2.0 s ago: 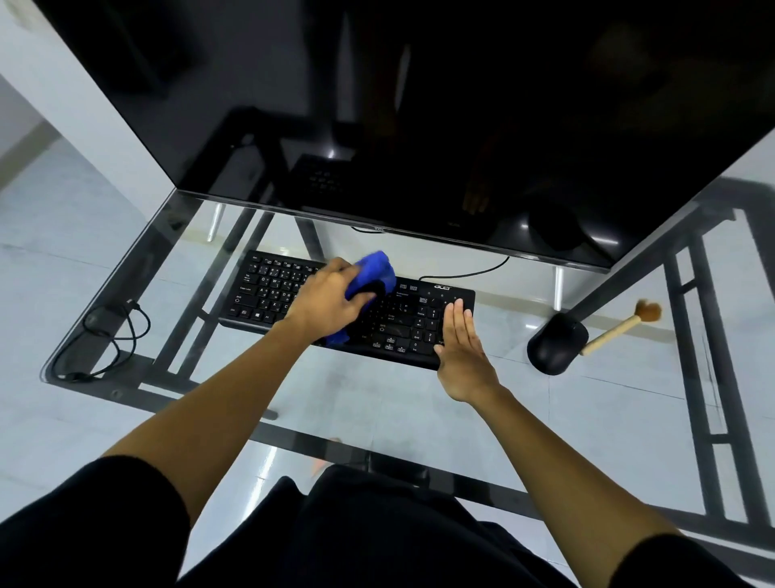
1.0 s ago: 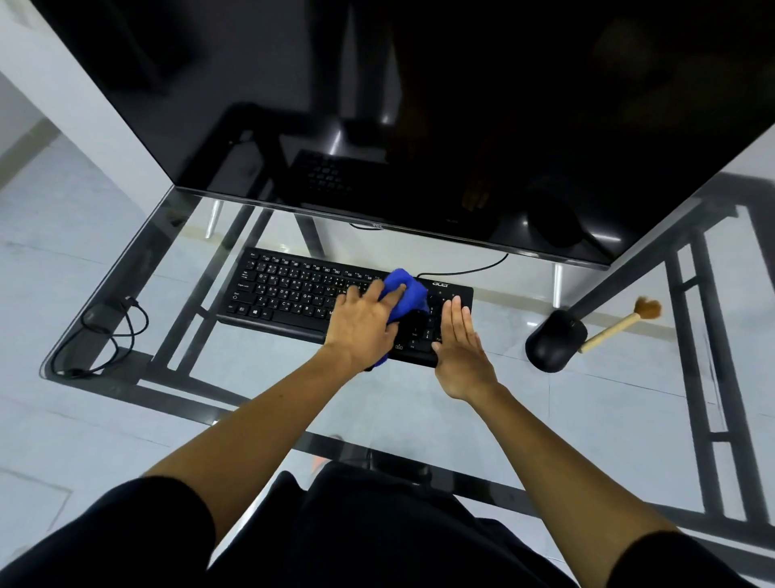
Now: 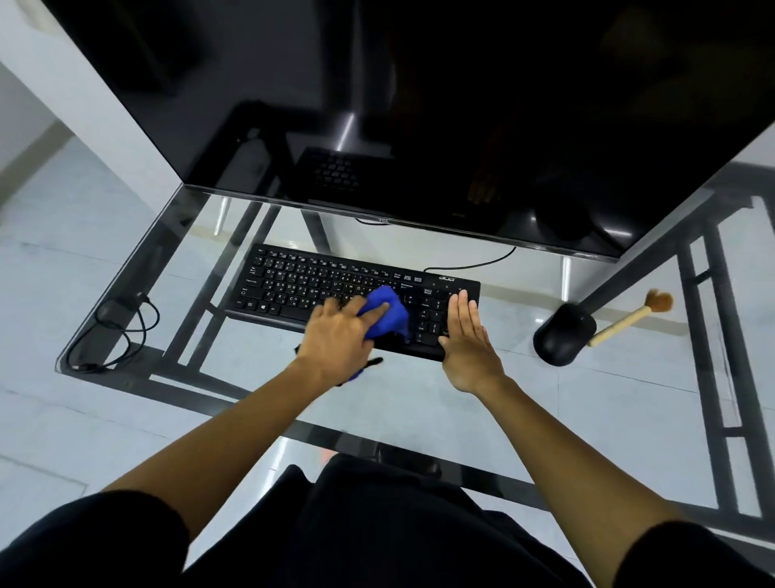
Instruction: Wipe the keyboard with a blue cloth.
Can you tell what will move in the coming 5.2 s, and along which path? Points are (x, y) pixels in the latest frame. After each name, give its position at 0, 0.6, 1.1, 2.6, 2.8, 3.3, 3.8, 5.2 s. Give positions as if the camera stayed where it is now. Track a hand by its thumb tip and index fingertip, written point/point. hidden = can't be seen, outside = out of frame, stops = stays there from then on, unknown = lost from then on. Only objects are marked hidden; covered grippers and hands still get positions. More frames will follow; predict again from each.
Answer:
blue cloth with black trim: (383, 315) (371, 308) (397, 293) (358, 303) (343, 282) (408, 314) (331, 269) (380, 342)
left hand: (371, 332)/(386, 294) (356, 324)/(372, 286) (378, 305)/(392, 268) (346, 323)/(355, 284) (337, 303)/(333, 274) (379, 322)/(409, 295) (316, 290)/(333, 257) (368, 373)/(381, 331)

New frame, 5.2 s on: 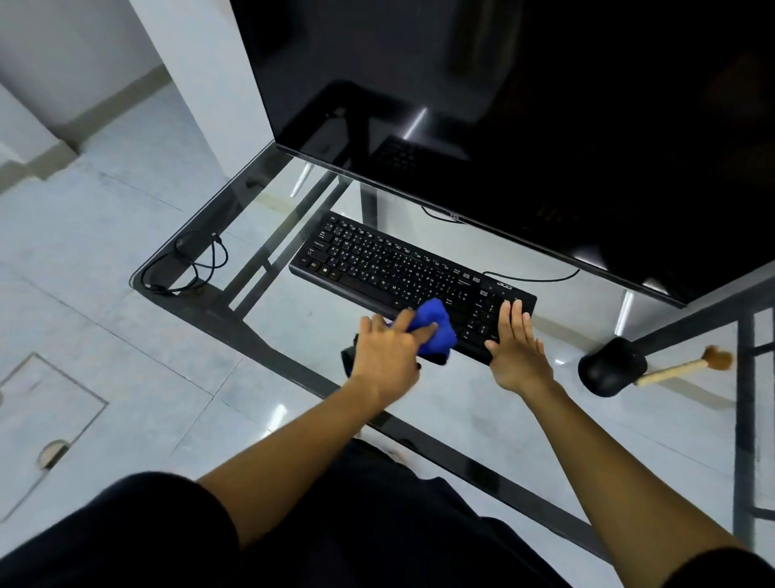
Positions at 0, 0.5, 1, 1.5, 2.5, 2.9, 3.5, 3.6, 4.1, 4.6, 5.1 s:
blue cloth with black trim: (430, 330) (307, 271) (308, 278) (440, 258) (497, 329) (524, 279) (514, 308) (521, 290) (459, 339) (542, 286) (523, 282)
left hand: (412, 356)/(432, 320) (307, 303)/(317, 268) (299, 297)/(311, 265) (437, 283)/(436, 257) (461, 331)/(500, 322) (491, 290)/(516, 276) (478, 309)/(513, 297) (485, 301)/(516, 285) (425, 337)/(465, 324) (505, 297)/(533, 284) (491, 294)/(512, 276)
right hand: (490, 342)/(506, 303) (491, 345)/(505, 304) (492, 345)/(506, 302) (494, 359)/(525, 318) (503, 367)/(528, 318) (502, 366)/(528, 317) (500, 366)/(530, 317) (500, 366)/(531, 317) (500, 367)/(527, 318) (503, 414)/(503, 381) (498, 421)/(501, 381)

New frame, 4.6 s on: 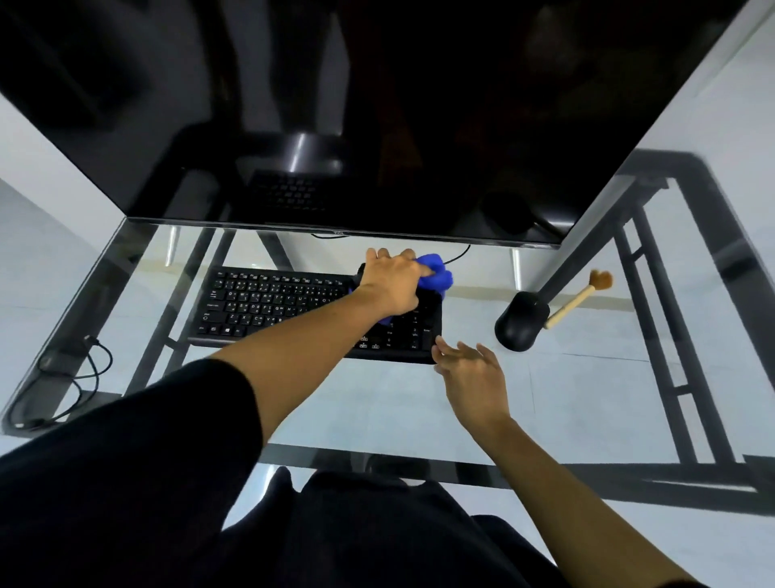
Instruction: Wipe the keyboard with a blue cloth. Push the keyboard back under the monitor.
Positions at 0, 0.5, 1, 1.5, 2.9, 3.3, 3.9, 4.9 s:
blue cloth with black trim: (431, 275) (413, 278) (425, 307) (460, 338) (632, 366) (636, 361) (620, 355) (620, 355)
wooden-handled brush: (578, 299) (578, 299) (578, 299) (578, 299) (607, 289) (597, 311) hidden (508, 337)
left hand: (408, 294)/(429, 272) (395, 295)/(409, 271) (427, 305)/(431, 295) (464, 331)/(477, 297) (604, 321)/(612, 308) (586, 349)/(584, 331) (499, 335)/(504, 293) (223, 322)/(208, 302)
right hand: (447, 401)/(435, 371) (444, 409)/(435, 371) (453, 359)/(438, 339) (470, 325)/(478, 313) (667, 360)/(700, 334) (640, 372)/(656, 342) (537, 331)/(558, 296) (374, 340)/(399, 297)

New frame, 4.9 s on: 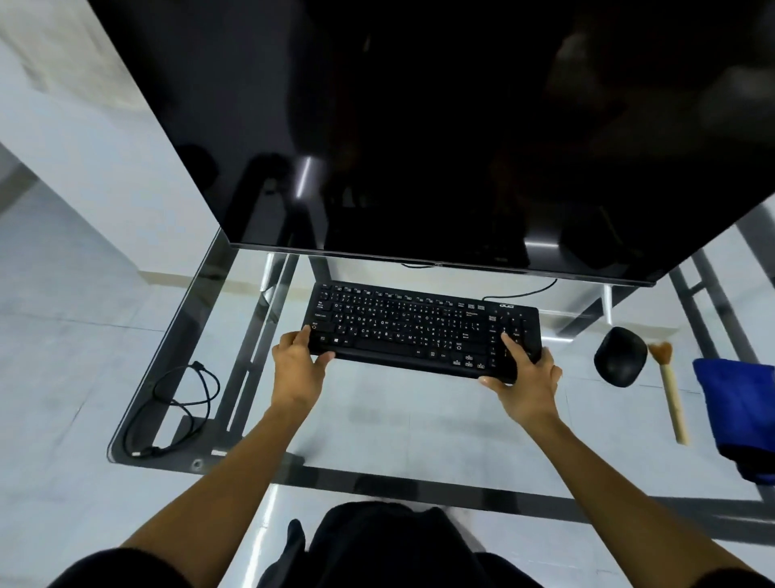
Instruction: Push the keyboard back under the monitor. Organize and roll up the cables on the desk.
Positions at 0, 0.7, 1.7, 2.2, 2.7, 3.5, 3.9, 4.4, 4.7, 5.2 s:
black keyboard: (421, 330) (412, 292) stops
black USB cable: (177, 410) (177, 410) (198, 400) (265, 316) (355, 155) (449, 32) outside outside outside outside
left hand: (330, 350)/(310, 330) (314, 324)/(297, 290) (146, 420)/(137, 411) (223, 291)/(230, 289) (319, 174)/(342, 206) outside/(437, 39) outside unknown
right hand: (481, 372)/(504, 330) (448, 328)/(460, 288) (205, 401)/(201, 388) (275, 297)/(282, 279) (435, 105)/(406, 122) outside outside outside outside outside

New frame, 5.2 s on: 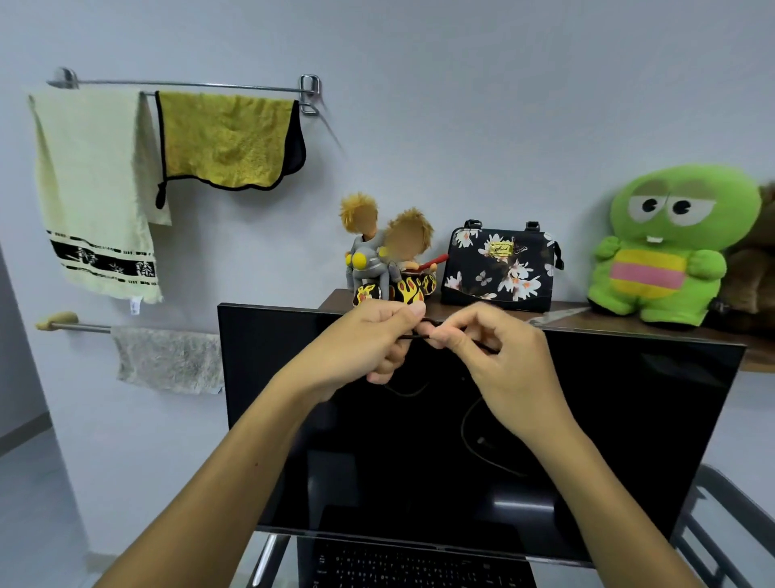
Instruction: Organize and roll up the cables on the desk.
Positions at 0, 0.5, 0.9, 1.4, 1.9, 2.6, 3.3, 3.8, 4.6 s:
black USB cable: (421, 354) (418, 288) (391, 361) (419, 394) (414, 361) (407, 359) (391, 354) (399, 355) (418, 363)
left hand: (422, 302)/(439, 342) (366, 256)/(419, 248) (390, 282)/(422, 294) (401, 324)/(428, 367) (390, 324)/(427, 320) (386, 341)/(413, 332) (362, 333)/(385, 325) (365, 337)/(392, 332) (374, 348)/(397, 339)
right hand: (438, 326)/(444, 326) (483, 344)/(479, 343) (399, 394)/(395, 389) (441, 358)/(446, 356) (422, 393)/(435, 383) (420, 400)/(424, 393) (423, 413)/(398, 397) (410, 387)/(414, 395) (422, 389)/(439, 377)

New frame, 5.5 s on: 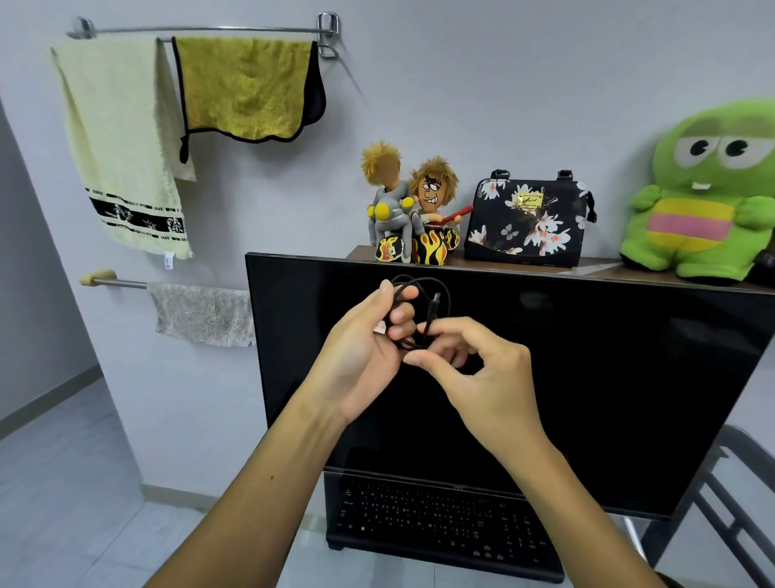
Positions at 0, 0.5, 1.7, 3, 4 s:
black USB cable: (419, 312) (434, 325) (426, 361) (427, 350) (417, 353)
left hand: (388, 281)/(418, 294) (411, 298)/(430, 324) (432, 327)/(440, 318) (412, 337)/(415, 328) (416, 342)/(416, 337)
right hand: (406, 355)/(418, 335) (431, 325)/(450, 285) (439, 326)/(440, 336) (439, 323)/(438, 321) (446, 322)/(430, 321)

